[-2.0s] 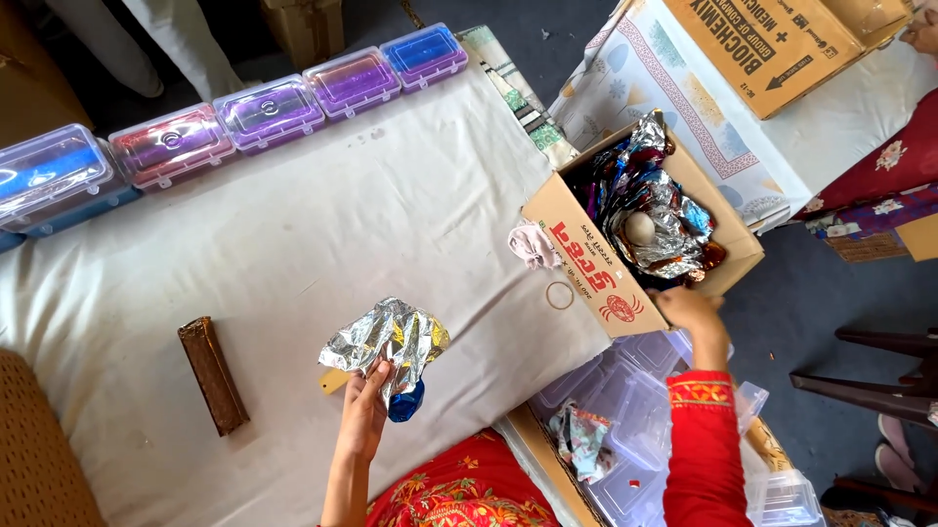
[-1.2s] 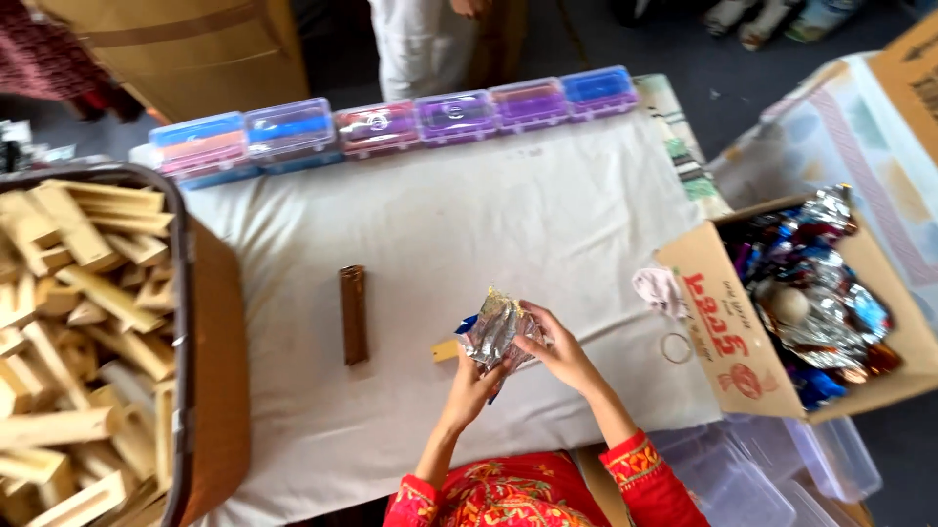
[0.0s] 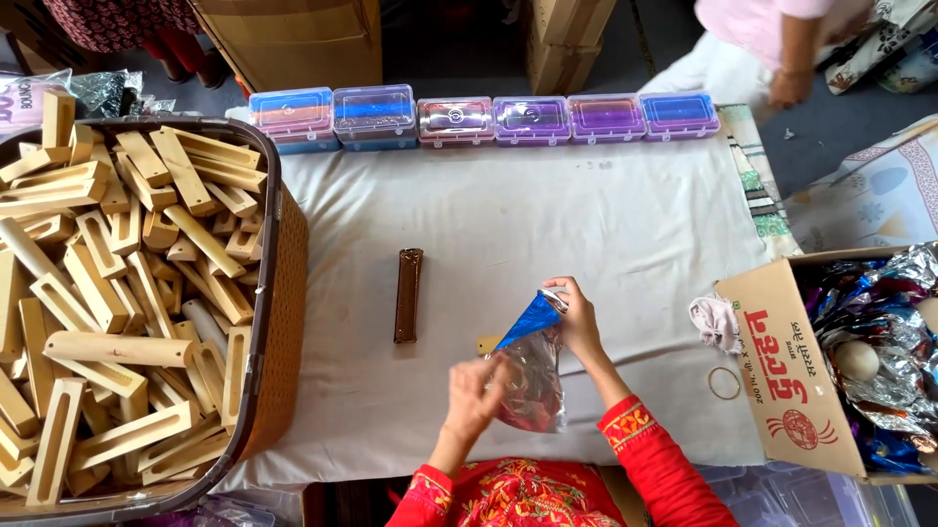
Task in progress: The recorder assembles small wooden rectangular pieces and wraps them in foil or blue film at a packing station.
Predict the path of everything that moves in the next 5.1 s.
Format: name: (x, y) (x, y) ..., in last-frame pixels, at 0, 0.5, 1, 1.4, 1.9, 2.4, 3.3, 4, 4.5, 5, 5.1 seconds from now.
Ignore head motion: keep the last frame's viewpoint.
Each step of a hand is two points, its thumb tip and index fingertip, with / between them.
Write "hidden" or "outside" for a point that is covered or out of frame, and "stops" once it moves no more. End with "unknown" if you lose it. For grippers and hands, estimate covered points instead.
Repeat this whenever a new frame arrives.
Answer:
blue and silver foil sheet: (531, 359) (505, 359) (476, 341) (498, 329) (509, 316) (516, 312) (530, 330) (537, 341) (534, 342) stops
rectangular wooden block: (487, 346) (508, 340) (526, 336) (560, 315) (519, 346) (519, 351) (518, 344) hidden hidden hidden hidden
left hand: (503, 383)/(499, 371) (509, 380)/(501, 341) (478, 357)/(463, 329) (506, 368)/(490, 321) (502, 378)/(507, 309) (478, 354)/(479, 341) (506, 369)/(502, 359) (498, 367)/(492, 353) (501, 368)/(499, 353) (497, 356)/(494, 354) (494, 353)/(492, 352)
right hand: (543, 301)/(548, 284) (513, 310)/(516, 288) (538, 348)/(525, 329) (565, 336)/(576, 316) (529, 365)/(531, 339) (535, 368)/(531, 342) (527, 356)/(529, 335) (544, 353)/(543, 336) (541, 355)/(542, 337) (545, 351)/(549, 332) (546, 348)/(551, 329)

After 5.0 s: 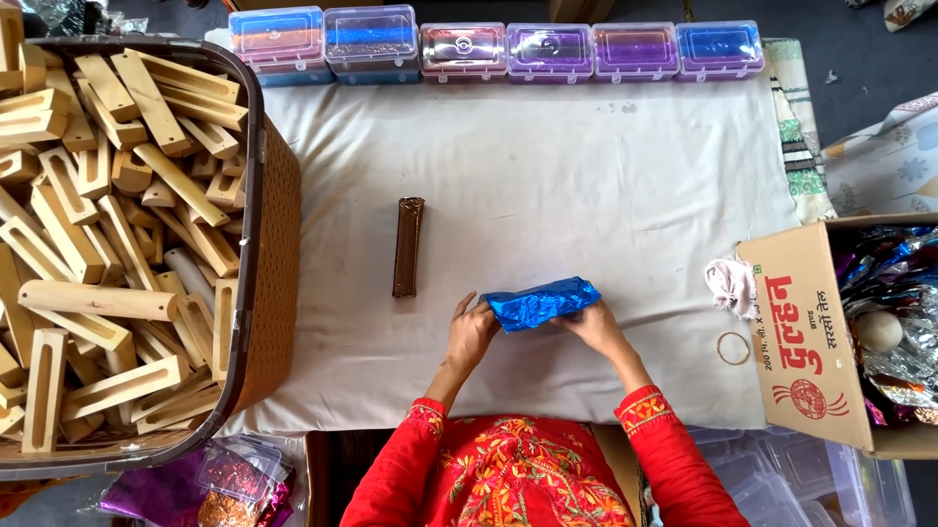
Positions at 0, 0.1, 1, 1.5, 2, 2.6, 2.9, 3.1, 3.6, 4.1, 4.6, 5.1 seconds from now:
blue and silver foil sheet: (541, 303) (538, 302) (533, 299) (529, 297) (529, 299) (526, 298) (523, 295) (523, 297) (521, 297) (523, 297) (522, 299) (516, 301)
left hand: (501, 321)/(499, 318) (498, 318)/(497, 317) (519, 324)/(519, 305) (514, 313)/(508, 310) (508, 326)/(513, 299) (502, 327)/(511, 294) (499, 326)/(482, 290) (497, 321)/(480, 298) (494, 305)/(480, 297) (484, 298)/(474, 299) (485, 299)/(473, 267) (484, 297)/(486, 285)
right hand: (552, 318)/(557, 298) (553, 315)/(559, 295) (552, 301)/(554, 296) (542, 315)/(545, 305) (551, 322)/(541, 293) (550, 320)/(547, 288) (548, 317)/(550, 290) (548, 316)/(558, 287) (554, 301)/(563, 284) (554, 298)/(566, 291) (553, 300)/(566, 256) (552, 300)/(545, 291)

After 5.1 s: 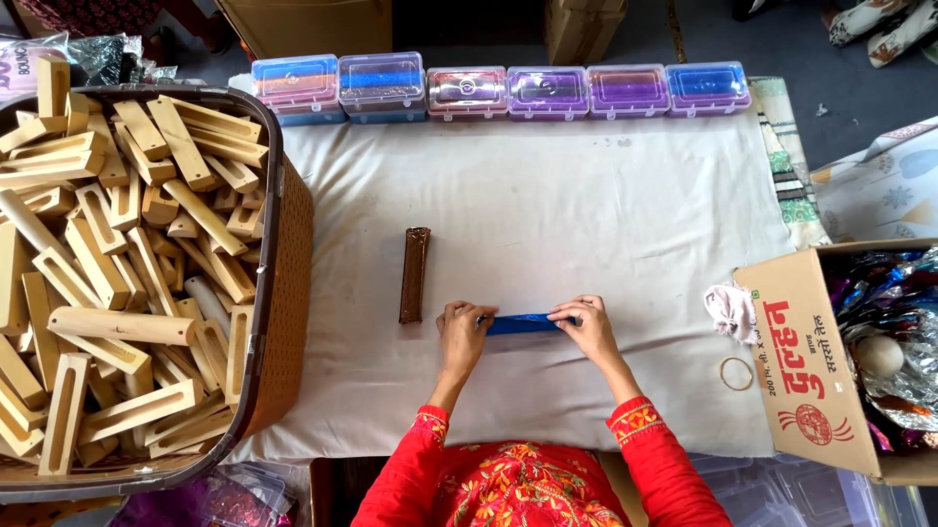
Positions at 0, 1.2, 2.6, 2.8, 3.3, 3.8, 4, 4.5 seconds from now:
blue and silver foil sheet: (522, 324) (527, 320) (448, 268) (445, 268) (441, 263) (439, 266) (436, 266) (433, 285)
left hand: (490, 320)/(492, 308) (513, 326)/(518, 313) (455, 292)/(436, 285) (451, 293)/(424, 275) (444, 291)/(432, 286) (434, 288)/(424, 283) (429, 288)/(423, 290) (486, 353)/(479, 331)

